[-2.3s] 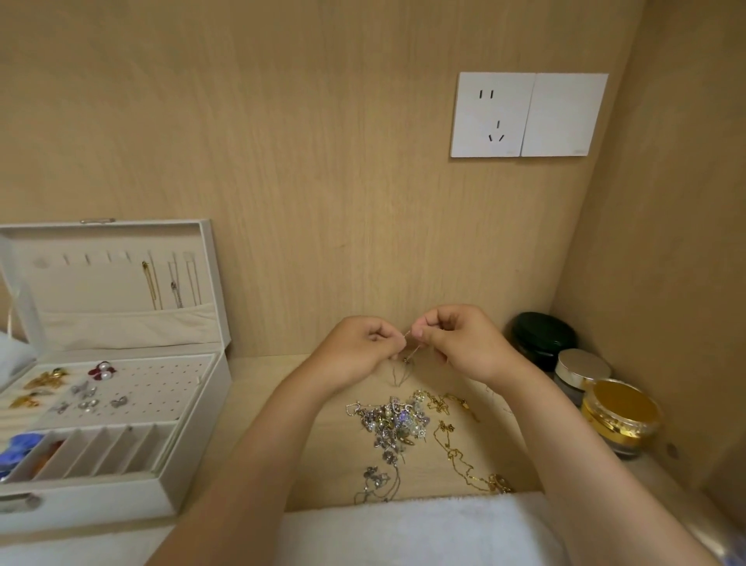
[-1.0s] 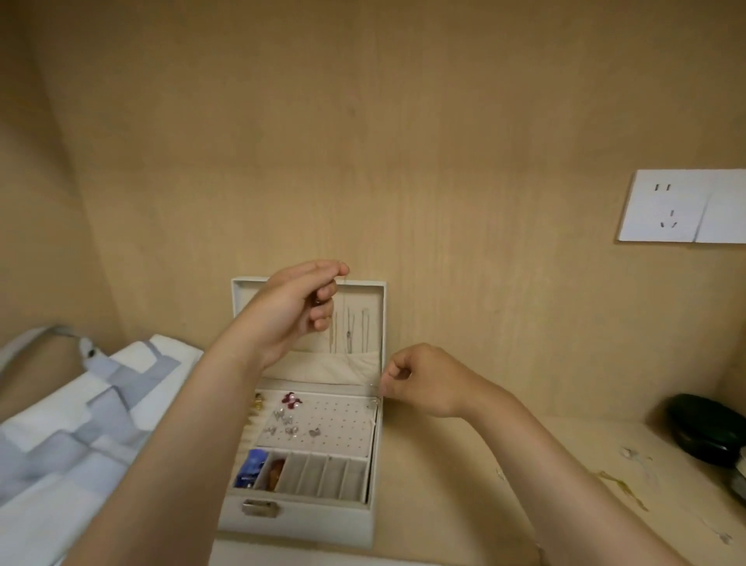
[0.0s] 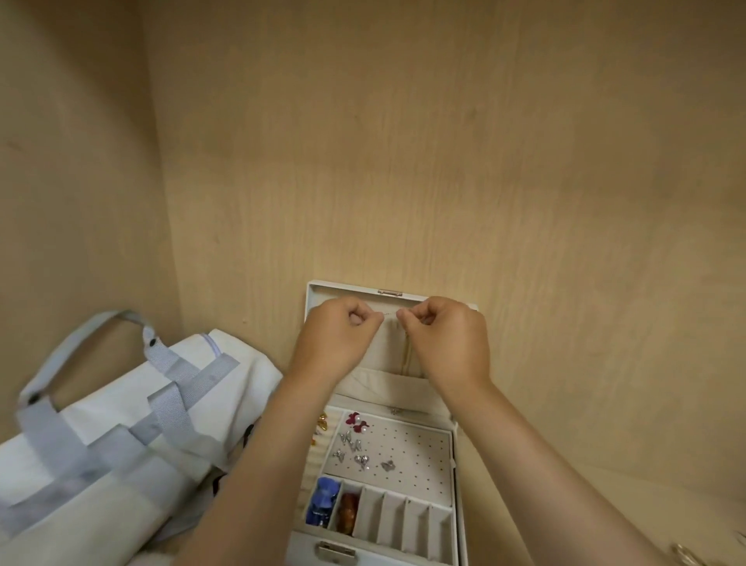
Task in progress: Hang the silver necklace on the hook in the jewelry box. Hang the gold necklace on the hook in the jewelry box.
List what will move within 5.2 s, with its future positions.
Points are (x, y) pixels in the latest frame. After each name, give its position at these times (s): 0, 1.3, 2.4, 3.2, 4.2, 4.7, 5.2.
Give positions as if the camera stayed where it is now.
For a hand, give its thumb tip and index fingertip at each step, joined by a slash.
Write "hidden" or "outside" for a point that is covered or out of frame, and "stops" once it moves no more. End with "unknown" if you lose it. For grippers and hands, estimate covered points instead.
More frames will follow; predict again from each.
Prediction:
silver necklace: (393, 362) (388, 350) (394, 344) (391, 338) (395, 348) stops
left hand: (381, 313)/(376, 325) (371, 363)/(382, 364) (362, 371)/(377, 357) (372, 373)/(374, 366) (720, 519)/(717, 517) outside/(735, 556) outside
right hand: (403, 310)/(407, 321) (380, 381)/(374, 390) (398, 355)/(396, 372) (382, 374)/(373, 369) outside/(742, 531) outside outside

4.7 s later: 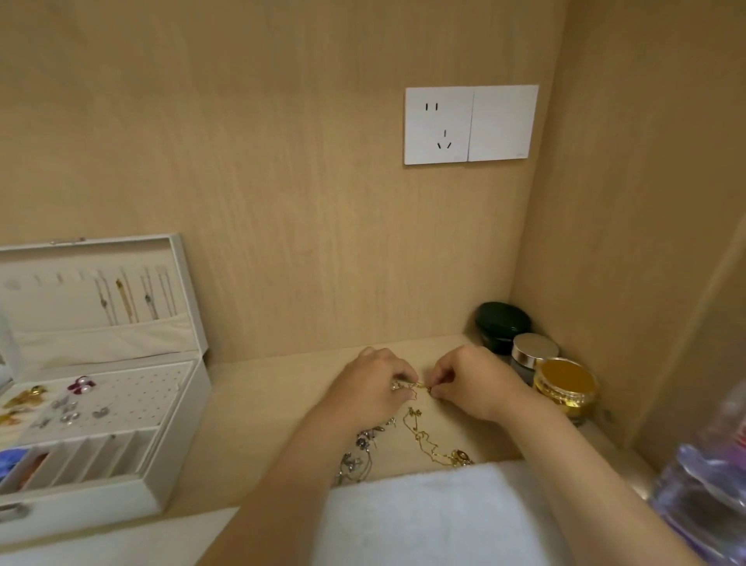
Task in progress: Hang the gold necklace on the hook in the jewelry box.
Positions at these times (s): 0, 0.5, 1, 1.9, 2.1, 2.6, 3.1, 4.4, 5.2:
thin pale gold necklace: hidden (454, 364) (446, 367) (369, 307) (304, 304) (149, 316) (52, 330) (34, 305) (58, 291)
left hand: (414, 385)/(419, 374) (435, 376)/(446, 361) (439, 374)/(446, 361) (364, 281)/(367, 287) (300, 276)/(301, 285) (123, 269)/(128, 285) (42, 274)/(43, 288) (24, 291)/(35, 297) (52, 286)/(61, 318)
right hand: (430, 390)/(426, 391) (473, 364)/(454, 351) (458, 375)/(459, 386) (376, 287)/(371, 297) (314, 288)/(314, 300) (159, 281)/(146, 295) (54, 289)/(43, 309) (52, 282)/(53, 296) (82, 264)/(78, 272)

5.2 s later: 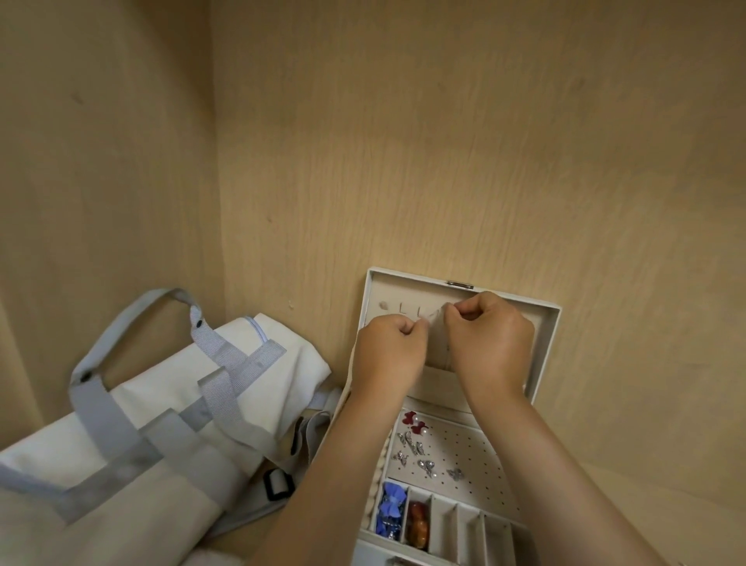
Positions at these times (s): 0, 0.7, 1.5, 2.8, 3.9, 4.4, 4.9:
thin pale gold necklace: (434, 327) (432, 334) (443, 346) (435, 328) (435, 335) stops
left hand: (421, 317)/(414, 348) (423, 357)/(422, 373) (444, 367)/(444, 382) (408, 370)/(417, 370) outside outside outside
right hand: (456, 307)/(454, 314) (433, 339)/(418, 362) (448, 336)/(438, 343) (431, 365)/(413, 366) outside outside outside

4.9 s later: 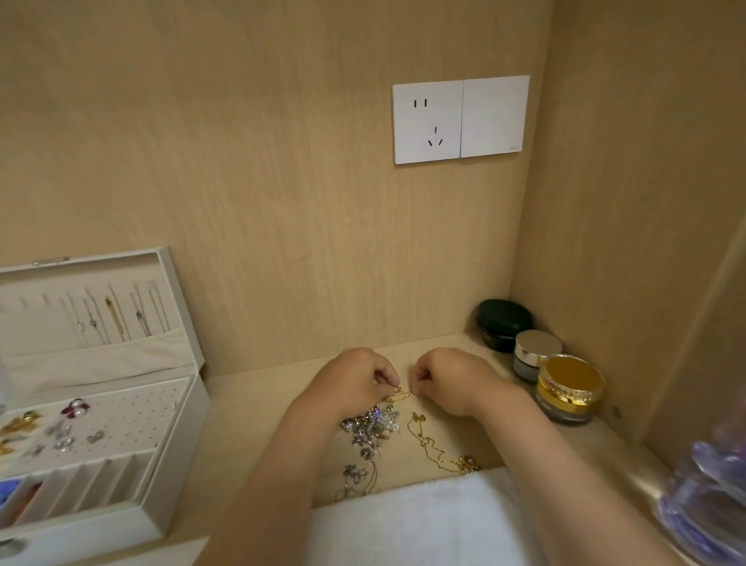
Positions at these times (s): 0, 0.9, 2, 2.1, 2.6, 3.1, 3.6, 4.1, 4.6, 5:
gold necklace with long pendant: (402, 394) (390, 369) (260, 369) (214, 365) (63, 362) outside (5, 378) (58, 345) (38, 337) (29, 336)
left hand: (394, 387)/(401, 387) (392, 334)/(390, 348) (206, 274)/(186, 301) (130, 262)/(117, 295) outside outside outside (0, 299)/outside (16, 313)/(13, 346) (16, 321)/(23, 321)
right hand: (412, 385)/(414, 390) (403, 332)/(399, 341) (298, 294)/(296, 315) (258, 290)/(258, 311) (72, 321)/(61, 343) (7, 336)/(4, 362) (3, 317)/outside (39, 283)/(46, 290) (39, 320)/(47, 329) (22, 364)/(12, 378)

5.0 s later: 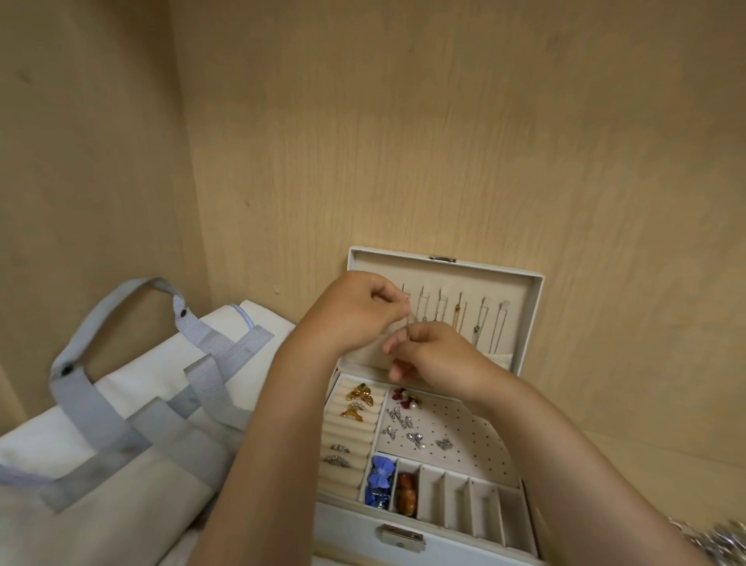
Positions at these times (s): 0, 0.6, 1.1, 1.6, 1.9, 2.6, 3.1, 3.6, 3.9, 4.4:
gold necklace with long pendant: (408, 321) (409, 303) (405, 336) (401, 310) (403, 298) (403, 310) stops
left hand: (404, 304)/(409, 306) (426, 335)/(426, 346) (406, 318)/(409, 322) (375, 344)/(393, 337) (370, 344)/(391, 347) (453, 334)/(453, 327) (739, 493)/(745, 493) outside outside outside
right hand: (394, 344)/(383, 353) (427, 299)/(419, 316) (404, 330)/(406, 350) (403, 292)/(396, 303) (397, 337)/(382, 341) (467, 347)/(456, 341) outside outside outside outside

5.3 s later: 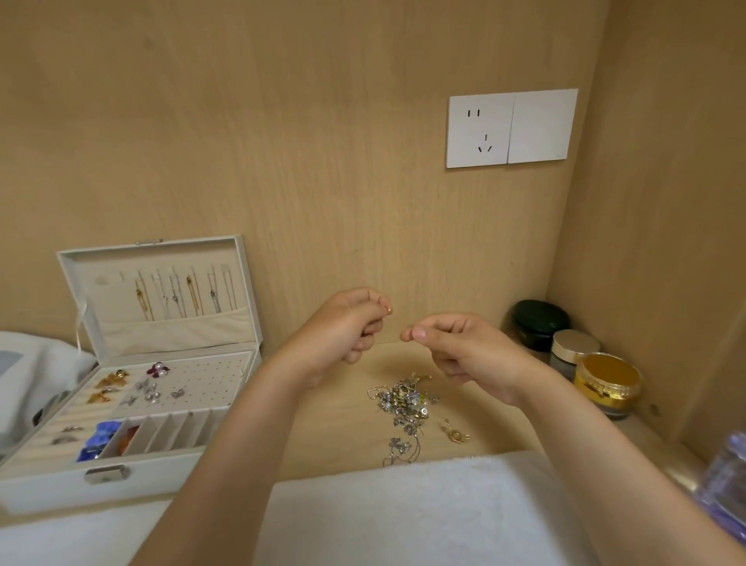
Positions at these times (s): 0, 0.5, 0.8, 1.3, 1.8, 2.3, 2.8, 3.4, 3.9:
gold necklace with round pendant: (437, 403) (347, 343) (257, 327) (104, 321) (98, 330) (100, 327) (92, 309) (93, 287) (102, 314)
left hand: (381, 311)/(388, 312) (296, 263)/(307, 279) (197, 243)/(209, 255) (80, 248)/(84, 255) (90, 269)/(79, 296) (94, 289)/(87, 318) (101, 306)/(109, 311) (124, 327)/(137, 329) (120, 326)/(124, 329)
right hand: (411, 331)/(402, 341) (337, 267)/(340, 286) (230, 249)/(220, 266) (106, 244)/(108, 249) (120, 260)/(128, 274) (128, 272)/(130, 274) (98, 327)/(101, 346) (102, 298)/(100, 314) (103, 357)/(109, 368)

